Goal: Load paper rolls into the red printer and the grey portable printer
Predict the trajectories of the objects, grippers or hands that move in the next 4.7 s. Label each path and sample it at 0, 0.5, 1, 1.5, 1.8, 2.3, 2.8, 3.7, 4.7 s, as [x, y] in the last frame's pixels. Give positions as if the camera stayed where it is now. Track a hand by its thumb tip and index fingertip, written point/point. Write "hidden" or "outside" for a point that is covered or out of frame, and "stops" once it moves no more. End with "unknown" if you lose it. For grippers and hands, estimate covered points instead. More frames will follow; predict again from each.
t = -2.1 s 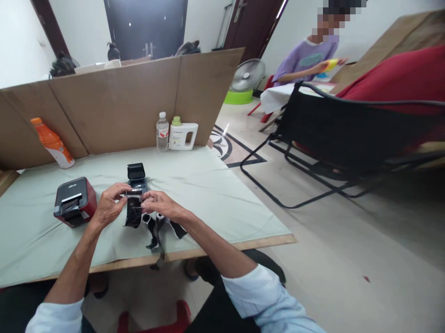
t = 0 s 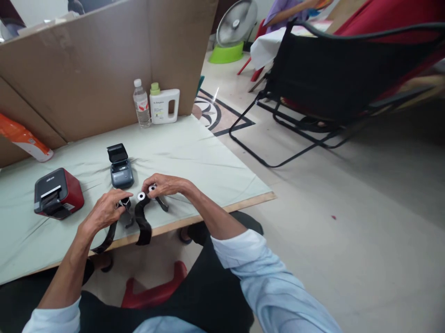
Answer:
thin paper roll with black tail: [125, 202] [119, 190] [121, 175] [122, 177] [120, 167] [117, 168] [120, 170] stops
left hand: [121, 207]/[133, 197] [113, 192]/[120, 186] [116, 183]/[116, 175] [115, 186]/[127, 173] [120, 178]/[122, 163] [111, 169]/[114, 162] [115, 173]/[120, 166] stops
right hand: [151, 196]/[143, 197] [137, 190]/[133, 182] [119, 175]/[123, 169] [121, 177]/[120, 177] [122, 167]/[120, 165] [126, 176]/[122, 173] [130, 180]/[121, 177] [128, 172]/[124, 174] [127, 177]/[122, 179]

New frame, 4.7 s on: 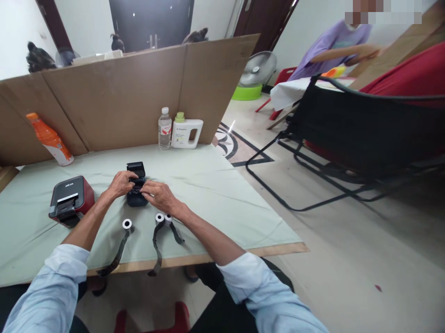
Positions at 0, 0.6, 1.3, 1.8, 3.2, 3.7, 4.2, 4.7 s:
left hand: [132, 184]/[139, 179] [131, 185]/[138, 181] [130, 174]/[126, 163] [129, 184]/[133, 178] [133, 206]/[132, 186] [132, 206]/[131, 183] [132, 205]/[130, 186] [132, 204]/[130, 188]
right hand: [144, 192]/[138, 194] [141, 194]/[136, 196] [139, 198]/[139, 201] [139, 198]/[140, 201] [145, 201]/[140, 186] stops

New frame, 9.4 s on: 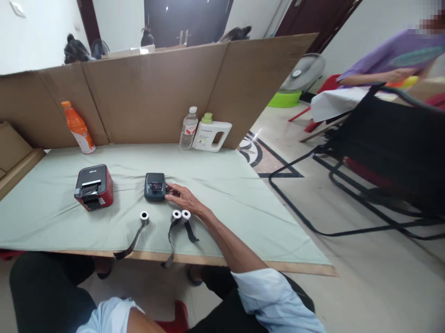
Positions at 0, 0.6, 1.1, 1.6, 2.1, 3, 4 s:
grey portable printer: [155, 187] [155, 187] [155, 186] [153, 183] [154, 184] [185, 181] [185, 185]
right hand: [166, 197]/[162, 183] [165, 196]/[162, 183] [165, 196]/[162, 183] [164, 196]/[161, 187] [164, 196]/[162, 181] [197, 191]/[192, 189] [199, 184]/[193, 181]

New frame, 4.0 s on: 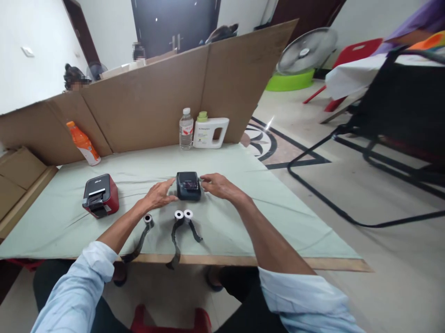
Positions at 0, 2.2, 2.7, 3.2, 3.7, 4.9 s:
red and black printer: [101, 196] [144, 188] stops
left hand: [176, 199]/[177, 179] [137, 195]/[139, 182] [133, 200]/[134, 188] [134, 199]/[134, 190] [133, 198]/[134, 191] [138, 180]/[133, 191]
right hand: [202, 184]/[197, 181] [150, 206]/[146, 187] [155, 205]/[152, 185] [158, 202]/[154, 184] [156, 204]/[154, 184] [145, 194]/[141, 172]

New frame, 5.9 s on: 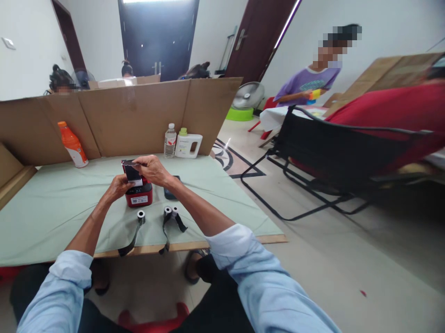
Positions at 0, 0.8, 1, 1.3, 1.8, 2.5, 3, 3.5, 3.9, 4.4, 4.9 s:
paper roll with black tail: [141, 216] [141, 216] [141, 216] hidden hidden hidden hidden [143, 212] [142, 212] [133, 212] [134, 190]
white paper roll with black tail: [168, 212] [168, 212] [168, 212] [167, 211] [167, 210] [166, 209] [149, 210] stops
white paper roll with black tail: [175, 212] [175, 212] [175, 212] [174, 211] [174, 209] [174, 207] [157, 209] stops
white paper roll with long black tail: [133, 180] [116, 193] [144, 198] [185, 201] [183, 206] [182, 205] [165, 207] [164, 207] [164, 207] [165, 206] hidden
left hand: [137, 184]/[137, 181] [119, 193]/[121, 191] [144, 197]/[150, 196] [183, 200]/[191, 202] [180, 209]/[186, 201] [161, 211]/[169, 210] [145, 213]/[155, 212] [143, 217]/[151, 205] [139, 217]/[146, 209] [131, 215]/[139, 211] [128, 193]/[131, 187]
right hand: [133, 165]/[132, 172] [143, 191]/[142, 195] [182, 192]/[185, 201] [216, 209]/[219, 216] [204, 211]/[200, 201] [178, 209]/[176, 210] [160, 210]/[160, 212] [160, 210]/[159, 211] [162, 210]/[159, 210] [162, 206]/[160, 200] [140, 199]/[139, 187]

